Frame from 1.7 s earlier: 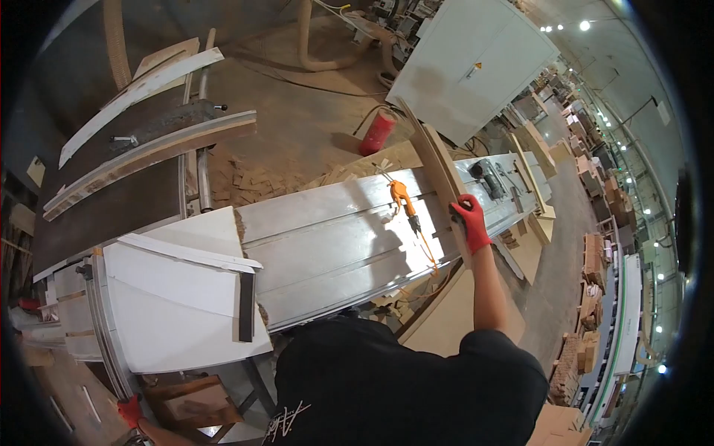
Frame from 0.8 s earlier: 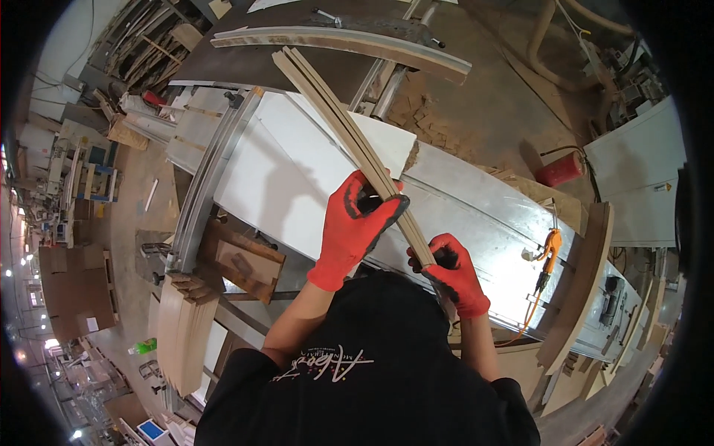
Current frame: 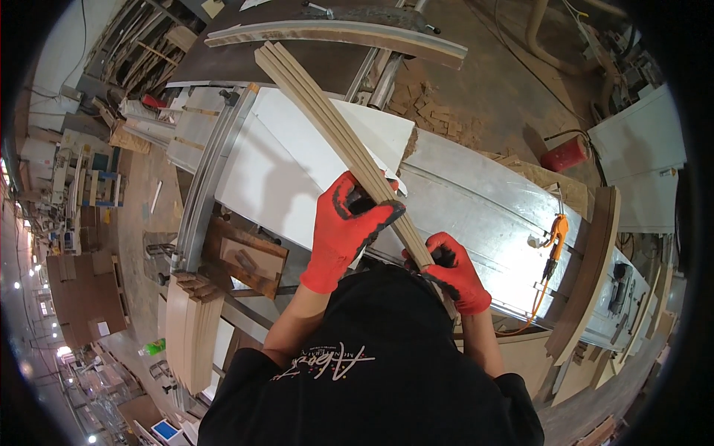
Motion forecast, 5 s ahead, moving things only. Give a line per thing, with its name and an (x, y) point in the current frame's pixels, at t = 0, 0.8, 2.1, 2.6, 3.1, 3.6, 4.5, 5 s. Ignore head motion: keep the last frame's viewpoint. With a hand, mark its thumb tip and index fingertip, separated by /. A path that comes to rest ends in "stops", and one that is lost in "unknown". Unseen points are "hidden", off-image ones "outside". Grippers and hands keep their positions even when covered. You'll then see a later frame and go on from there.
bundle of long MDF strips: (359, 165) (391, 211) (302, 159) (261, 40) (285, 51) (298, 60) (286, 92) (308, 116)
left hand: (391, 207)/(383, 175) (340, 158)/(362, 163) (290, 158)/(327, 154) (226, 48)/(242, 39) (267, 61)/(272, 49) (269, 73)/(275, 64) (253, 67)/(266, 69) (300, 110)/(301, 109)
right hand: (423, 269)/(429, 253) (461, 243)/(474, 225) (380, 249)/(389, 223) (303, 157)/(306, 131) (320, 172)/(326, 153) (326, 173)/(332, 155) (357, 202)/(368, 175) (346, 176)/(355, 159)

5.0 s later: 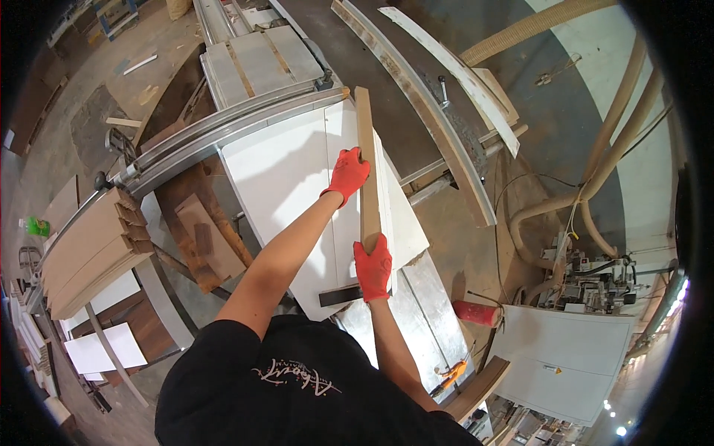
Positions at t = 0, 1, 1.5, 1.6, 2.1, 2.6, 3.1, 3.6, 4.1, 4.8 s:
bundle of long MDF strips: (368, 173) (369, 192) (374, 197) (372, 198) (376, 200) (367, 193) (363, 182) (357, 170) (353, 170) (356, 163)
sliding saw table with white jig: (318, 195) (318, 195) (318, 195) (318, 195) (318, 195) (318, 195) (318, 195) (327, 184) (327, 184) (315, 180)
left hand: (367, 162)/(364, 158) (363, 186)/(362, 181) (366, 168)/(357, 158) (367, 164)/(355, 148) (371, 174)/(355, 150) (362, 173)/(350, 151) (362, 179)/(350, 151) (379, 167)/(357, 136) (371, 168)/(353, 141) (377, 166)/(355, 139)
right hand: (357, 246)/(372, 237) (372, 259)/(383, 241) (367, 255)/(393, 226) (367, 255)/(392, 229) (369, 247)/(395, 227) (355, 222)/(377, 206) (356, 218)/(386, 211) (351, 217)/(382, 211) stops

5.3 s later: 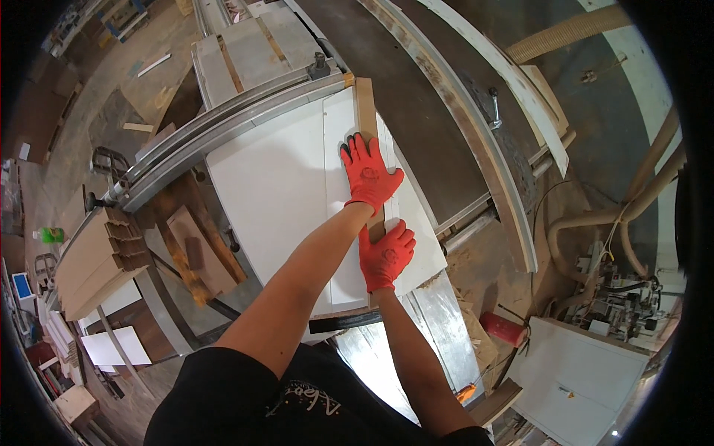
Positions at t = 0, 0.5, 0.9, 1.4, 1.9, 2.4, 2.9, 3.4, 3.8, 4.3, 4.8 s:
bundle of long MDF strips: (373, 169) (370, 167) (370, 166) (365, 164) stops
left hand: (398, 171)/(373, 141) (397, 168)/(370, 138) (396, 166)/(368, 136) (391, 162)/(364, 135) (389, 160)/(362, 132) stops
right hand: (362, 228)/(399, 224) (361, 225)/(398, 221) (360, 224)/(399, 218) (357, 221)/(396, 214) (356, 219)/(393, 212) (354, 217)/(392, 211) stops

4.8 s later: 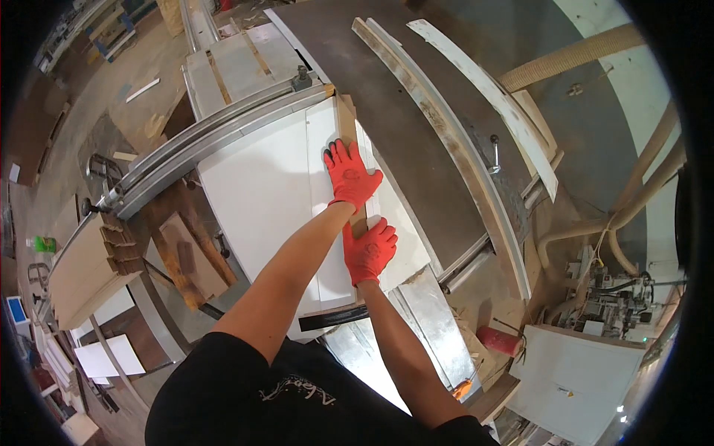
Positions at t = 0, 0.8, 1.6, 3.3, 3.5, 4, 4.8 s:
bundle of long MDF strips: (354, 178) (363, 177) (366, 179) (396, 180) (397, 162) (180, 323) (136, 292)
sliding saw table with white jig: (299, 203) (303, 203) (305, 209) (322, 210) stops
left hand: (378, 172)/(351, 144) (382, 167)/(354, 139) (384, 172)/(357, 143) (393, 162)/(388, 158) (393, 149)/(379, 138) (149, 322)/(139, 323) (115, 307)/(114, 315)
right hand: (346, 225)/(378, 223) (350, 226)/(382, 222) (359, 231)/(387, 222) (375, 262)/(386, 247) (374, 270)/(391, 261) (269, 344)/(267, 330) (182, 275)/(185, 267)

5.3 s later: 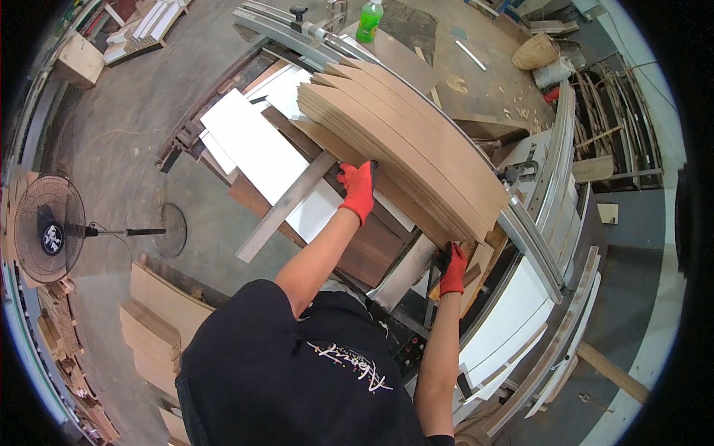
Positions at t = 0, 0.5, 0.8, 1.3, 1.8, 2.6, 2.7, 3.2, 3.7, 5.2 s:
bundle of long MDF strips: (379, 187) (390, 184) (449, 246) stops
bundle of long MDF strips: hidden hidden hidden outside outside outside outside (495, 431) (543, 407) (527, 398)
left hand: (372, 162)/(343, 162) (358, 154)/(347, 141) (468, 210)/(466, 184) (501, 353)/(511, 344) (502, 384)/(515, 377) outside outside outside/(488, 441) (541, 428)/(544, 420) (527, 418)/(534, 412)
right hand: (453, 245)/(449, 242) (447, 296)/(450, 293) (431, 399)/(431, 401) outside outside outside outside (437, 435)/(438, 440) (504, 391)/(508, 390) (486, 373)/(491, 374)

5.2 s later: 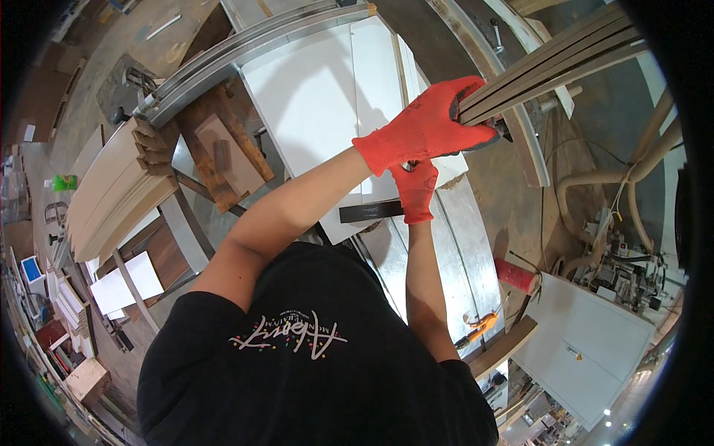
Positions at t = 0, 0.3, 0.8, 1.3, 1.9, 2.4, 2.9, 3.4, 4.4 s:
bundle of long MDF strips: (469, 109) (471, 106) (464, 83) (425, 94) (398, 87) (398, 95) (402, 112) (409, 116) (409, 115)
left hand: (491, 135)/(493, 109) (490, 129)/(491, 104) (492, 83)/(486, 82) (272, 30)/(246, 28) (251, 44)/(229, 46) (397, 84)/(380, 70) (404, 99)/(395, 89) (406, 99)/(393, 84) (411, 99)/(396, 71)
right hand: (389, 158)/(403, 146) (388, 157)/(402, 146) (394, 169)/(420, 154) (405, 183)/(422, 174) (388, 153)/(405, 148) (384, 158)/(405, 149) (417, 177)/(431, 168) (403, 182)/(431, 157) (401, 132)/(428, 118)

